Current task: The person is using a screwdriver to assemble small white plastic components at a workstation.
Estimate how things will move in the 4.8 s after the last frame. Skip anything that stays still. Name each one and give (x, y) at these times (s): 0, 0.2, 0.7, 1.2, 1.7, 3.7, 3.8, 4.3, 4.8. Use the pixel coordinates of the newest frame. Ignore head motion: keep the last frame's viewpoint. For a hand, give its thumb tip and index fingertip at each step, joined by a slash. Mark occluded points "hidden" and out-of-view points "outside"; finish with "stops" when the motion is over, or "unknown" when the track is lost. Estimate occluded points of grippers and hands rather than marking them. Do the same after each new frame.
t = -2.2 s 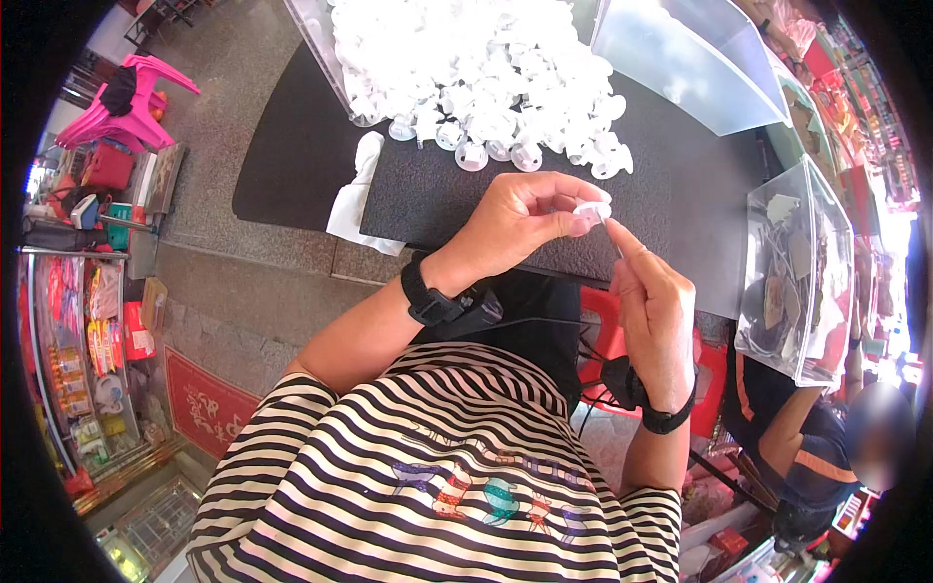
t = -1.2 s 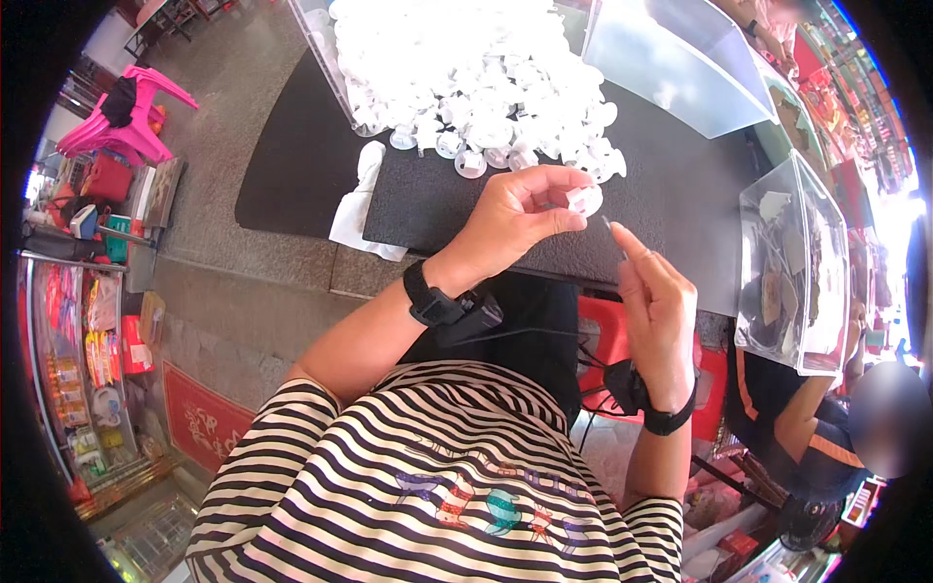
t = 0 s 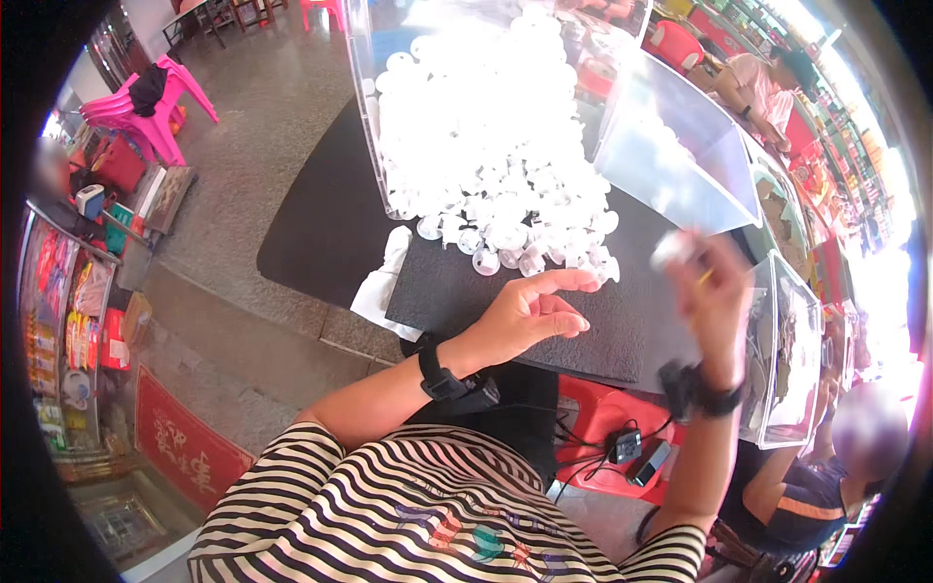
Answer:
small screwdriver with yellow and black handle: (704, 273) (680, 271) (631, 268) (638, 268) (626, 329) (602, 339) (601, 340) (603, 349) (653, 344)
round white plastic component: (672, 251) (728, 131) hidden hidden hidden hidden hidden hidden hidden
round white plastic component: (598, 278) (598, 278) (598, 278) (608, 275) (594, 317) (580, 313) (580, 312) (582, 319) (590, 316)
right hand: (676, 255)/(680, 229) (728, 177)/(737, 157) (612, 275)/(616, 268) (614, 276)/(619, 269) (598, 321)/(603, 316) (599, 355)/(603, 318) (599, 354)/(602, 318) (604, 355)/(601, 322) (640, 349)/(637, 310)

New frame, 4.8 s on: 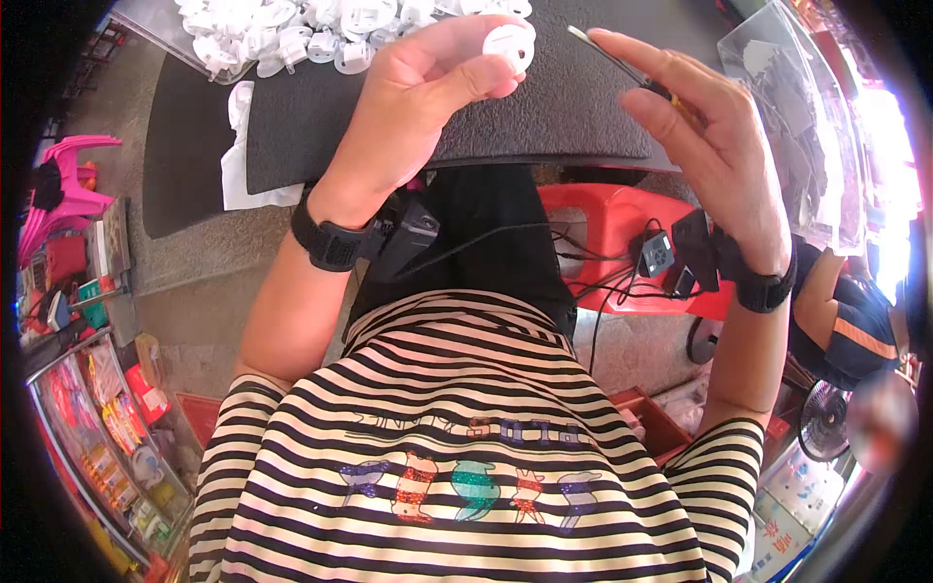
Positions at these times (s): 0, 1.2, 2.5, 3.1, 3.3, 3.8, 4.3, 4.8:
small screwdriver with yellow and black handle: (653, 87) hidden (551, 107) hidden hidden hidden hidden (618, 197)
round white plastic component: (509, 48) (536, 91) (533, 92) (531, 93) (533, 96) (534, 105) stops
left hand: (506, 72)/(515, 28) (536, 114)/(548, 73) (528, 115)/(547, 69) (528, 119)/(543, 69) (529, 126)/(546, 74) (531, 133)/(546, 90) (526, 130)/(543, 86) (527, 126)/(546, 86)
right hand: (634, 99)/(604, 38) (594, 154)/(566, 95) (601, 166)/(564, 110) (603, 171)/(564, 113) (596, 170)/(554, 111) (587, 179)/(546, 120) (583, 175)/(546, 118) (585, 177)/(557, 115)

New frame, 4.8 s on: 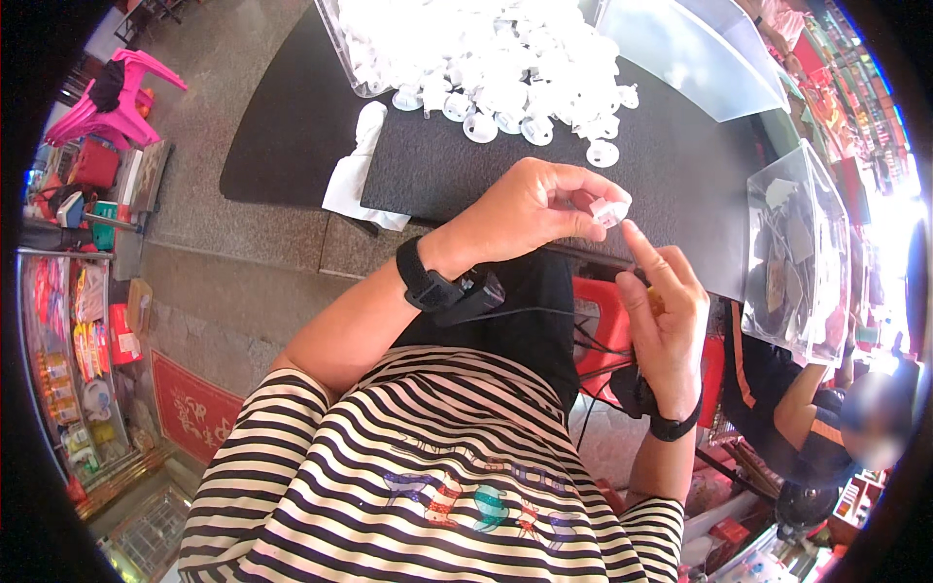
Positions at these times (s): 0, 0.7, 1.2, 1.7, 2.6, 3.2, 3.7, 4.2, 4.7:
small screwdriver with yellow and black handle: (652, 294) (631, 244) (629, 238) (628, 234) (626, 228) (680, 243) (800, 65) (638, 87) (644, 193)
round white plastic component: (609, 213) (608, 213) (607, 215) (605, 218) (603, 208) (606, 198) (752, 19) hidden hidden
round white plastic component: (627, 96) (627, 96) (627, 96) (627, 96) (627, 96) (627, 96) (627, 96) (622, 86) (603, 179)
left hand: (599, 228)/(620, 201) (599, 228)/(619, 201) (597, 229)/(619, 204) (593, 233)/(615, 209) (595, 222)/(616, 194) (595, 215)/(612, 183) (591, 197)/(605, 156) (590, 192)/(607, 149) (591, 196)/(599, 150)
right hand: (630, 276)/(625, 226) (640, 266)/(629, 226) (643, 267)/(632, 229) (643, 270)/(627, 226) (642, 261)/(631, 226) (644, 243)/(657, 197) (754, 34)/(758, 36) (628, 92)/(632, 82) (623, 168)/(604, 170)

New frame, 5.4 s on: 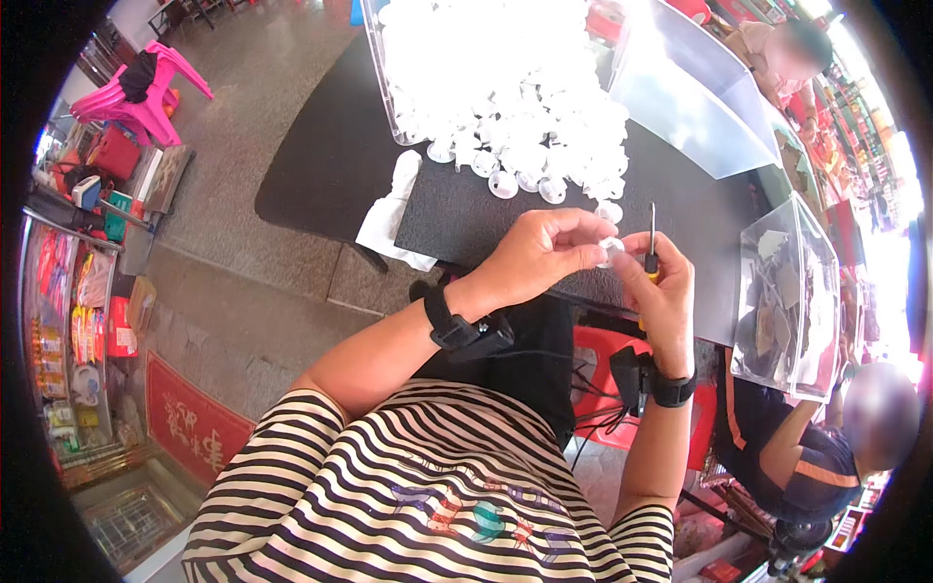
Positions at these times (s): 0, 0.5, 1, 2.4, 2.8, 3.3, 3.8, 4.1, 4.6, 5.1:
small screwdriver with yellow and black handle: (650, 262) (646, 263) (648, 245) hidden hidden (655, 286) (647, 269) (637, 290) hidden hidden
left hand: (600, 254)/(610, 232) (599, 256)/(611, 232) (598, 248)/(608, 220) (599, 256)/(608, 225) (600, 263)/(612, 236) (606, 270)/(619, 251) (600, 262)/(614, 234) (598, 264)/(613, 236) (596, 268)/(613, 242) (594, 270)/(610, 249)
right hand: (618, 255)/(622, 255) (616, 250)/(618, 250) (635, 259)/(642, 227) (628, 283)/(624, 247) (631, 289)/(623, 252) (626, 291)/(638, 232) (632, 282)/(640, 233) (639, 303)/(635, 258) (632, 304)/(622, 262) (631, 307)/(617, 263)

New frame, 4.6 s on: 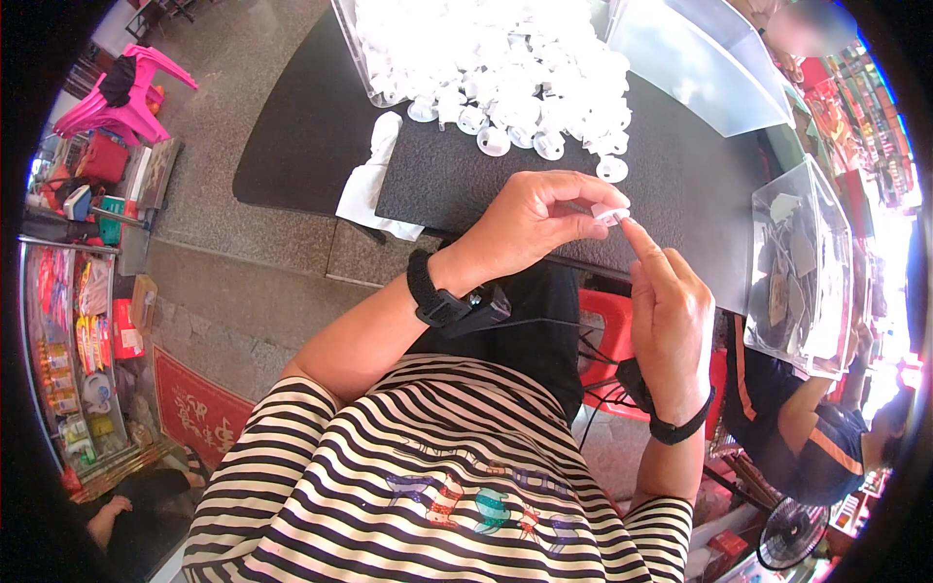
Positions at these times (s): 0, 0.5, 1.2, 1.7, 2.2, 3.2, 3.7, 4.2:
right hand: (642, 271)/(630, 224) (640, 273)/(624, 225) (643, 277)/(634, 238) (643, 279)/(632, 238) (631, 274)/(617, 233) (627, 278)/(614, 235) (634, 283)/(623, 240) (628, 275)/(612, 237)

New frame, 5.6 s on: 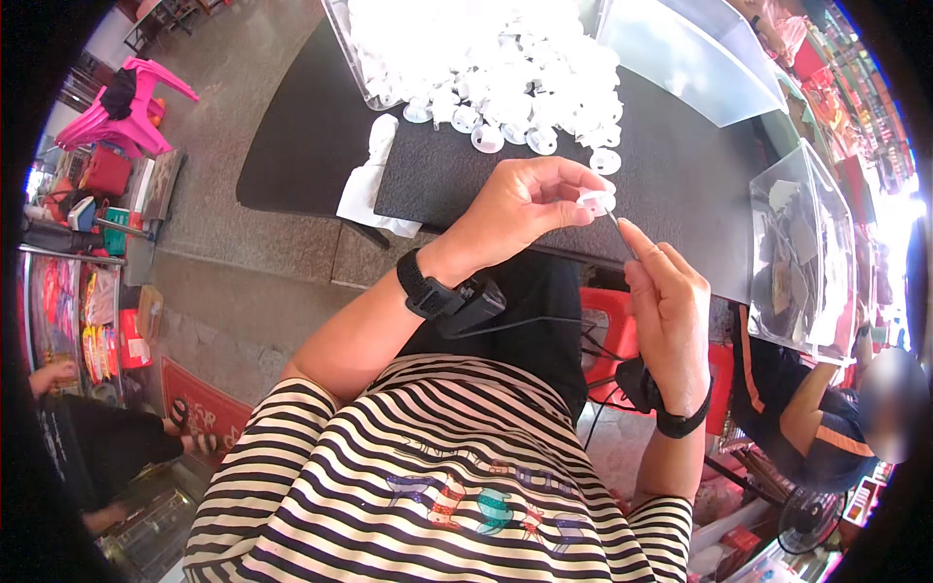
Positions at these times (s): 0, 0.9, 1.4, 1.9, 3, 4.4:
small screwdriver with yellow and black handle: (621, 233) (612, 221) (608, 222) (634, 207) (641, 207) hidden
round white plastic component: (605, 162) (605, 162) (605, 162) (605, 162) (600, 220) (590, 191)
right hand: (634, 268)/(624, 231) (632, 261)/(619, 226) (630, 259)/(616, 225) (604, 205)/(619, 194) (614, 225)/(618, 212) (621, 245)/(614, 201)

